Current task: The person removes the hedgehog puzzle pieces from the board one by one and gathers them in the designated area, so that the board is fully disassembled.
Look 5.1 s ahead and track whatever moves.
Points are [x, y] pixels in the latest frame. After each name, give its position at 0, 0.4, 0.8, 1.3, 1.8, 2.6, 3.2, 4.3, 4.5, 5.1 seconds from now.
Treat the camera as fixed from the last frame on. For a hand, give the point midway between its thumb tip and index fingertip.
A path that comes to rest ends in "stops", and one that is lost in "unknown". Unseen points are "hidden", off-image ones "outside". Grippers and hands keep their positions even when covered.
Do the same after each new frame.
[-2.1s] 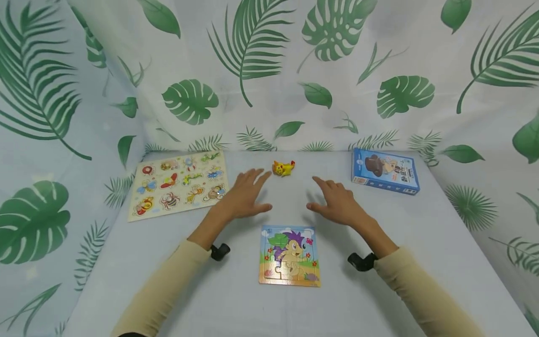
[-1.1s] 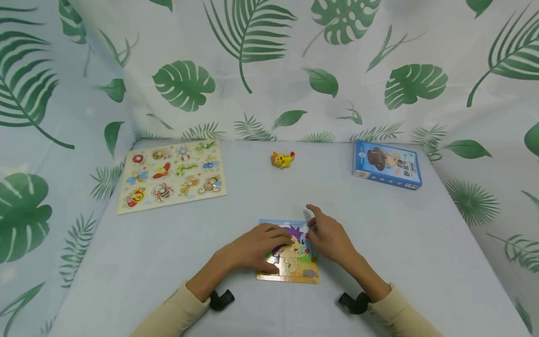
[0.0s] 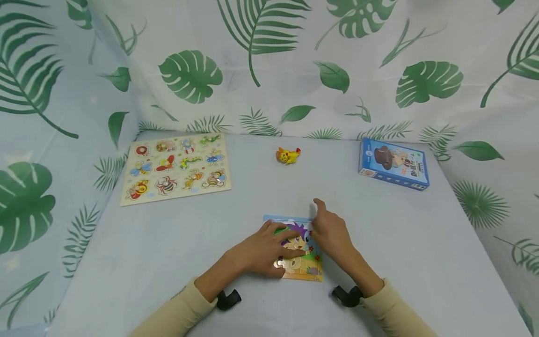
puzzle piece with pink butterfly and hedgehog nose: [307, 232] [307, 232] [307, 232] [306, 231] [305, 230] [310, 232] [365, 228] [382, 233] [381, 234] [382, 238]
right hand: [323, 211] [323, 212] [323, 213] [320, 214] [318, 215] [321, 227] [379, 220] [393, 227] [393, 226] [311, 231]

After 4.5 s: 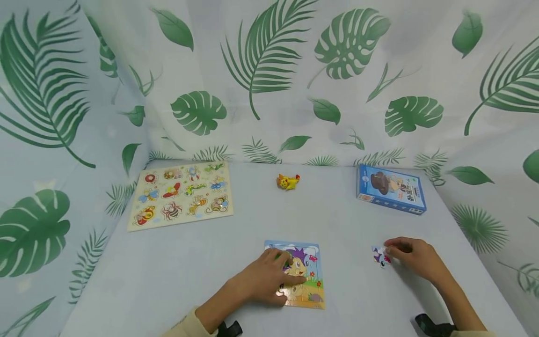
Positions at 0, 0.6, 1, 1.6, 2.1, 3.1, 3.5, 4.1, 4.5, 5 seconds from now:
puzzle piece with purple spikes and green foliage: [294, 254] [294, 254] [294, 254] [292, 254] [298, 256] [357, 254] stops
right hand: [392, 247] [311, 253] [307, 252] [306, 251] [317, 248] [370, 250] stops

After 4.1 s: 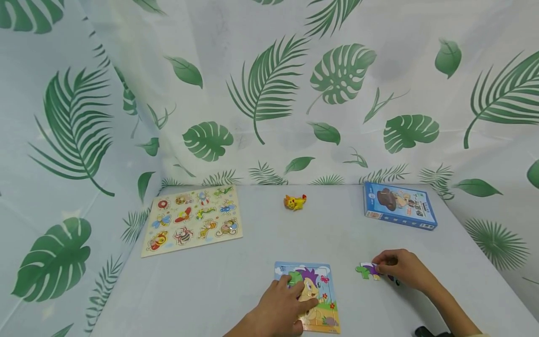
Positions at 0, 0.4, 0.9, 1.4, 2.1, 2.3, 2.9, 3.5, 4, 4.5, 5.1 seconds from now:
puzzle piece with blue sky and treetop: [286, 272] [286, 272] [286, 272] [286, 272] [286, 272] [286, 272] [286, 272] [286, 272] [286, 272] [287, 272] [309, 267]
right hand: [382, 267] [382, 267] [383, 267] [380, 259] [302, 268] [299, 268] [300, 270] [301, 269] [301, 269] [301, 267] [324, 258]

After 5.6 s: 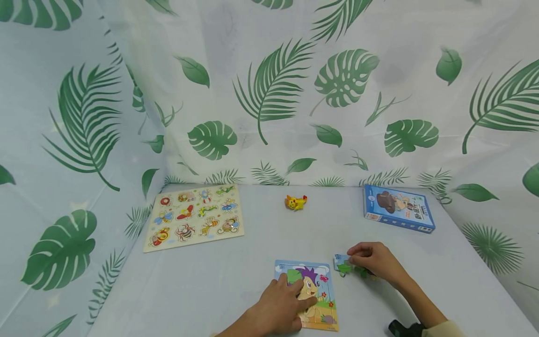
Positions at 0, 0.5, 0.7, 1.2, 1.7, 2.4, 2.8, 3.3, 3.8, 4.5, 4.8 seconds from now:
puzzle piece with hedgehog smile and red flower: [321, 294] [321, 294] [321, 294] [321, 294] [321, 294] [321, 294] [321, 294] [321, 294] [321, 292] [321, 289] [351, 283]
right hand: [356, 256] [356, 257] [356, 258] [356, 259] [357, 260] [347, 260] [335, 281] [334, 287] [334, 284] [338, 285] [367, 279]

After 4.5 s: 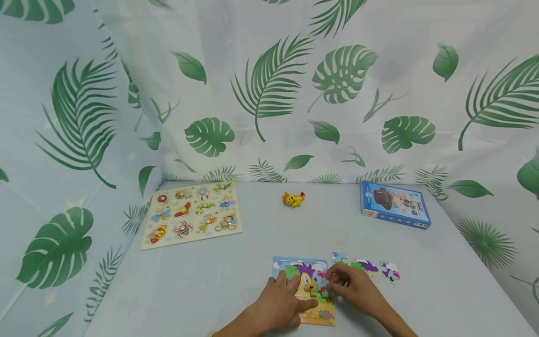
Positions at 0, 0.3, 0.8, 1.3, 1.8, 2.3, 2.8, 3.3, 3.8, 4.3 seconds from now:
puzzle piece with hedgehog smile and red flower: [318, 286] [348, 279] [394, 298] stops
right hand: [336, 281] [364, 275] [411, 291] [411, 290] [411, 290] [410, 290] [409, 291] [411, 291] [409, 283] [323, 281]

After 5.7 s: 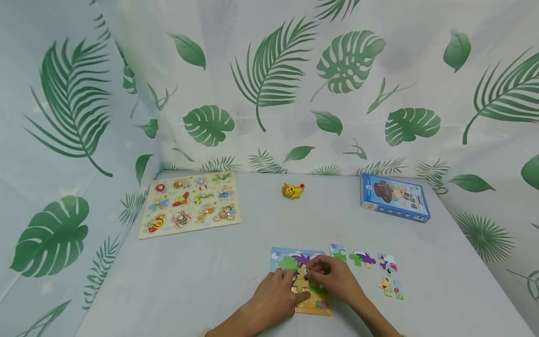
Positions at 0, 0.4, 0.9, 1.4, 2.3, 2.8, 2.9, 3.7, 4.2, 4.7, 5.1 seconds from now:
puzzle piece with beige hedgehog body: [302, 279] [346, 275] [366, 284] stops
left hand: [313, 295] [312, 296] [313, 296] [314, 296] [314, 296] [314, 296] [314, 296] [313, 298] [309, 309] stops
right hand: [316, 271] [361, 268] [383, 279] [380, 278] [380, 278] [380, 279] [380, 279] [380, 278] [342, 266] [298, 272] [299, 270]

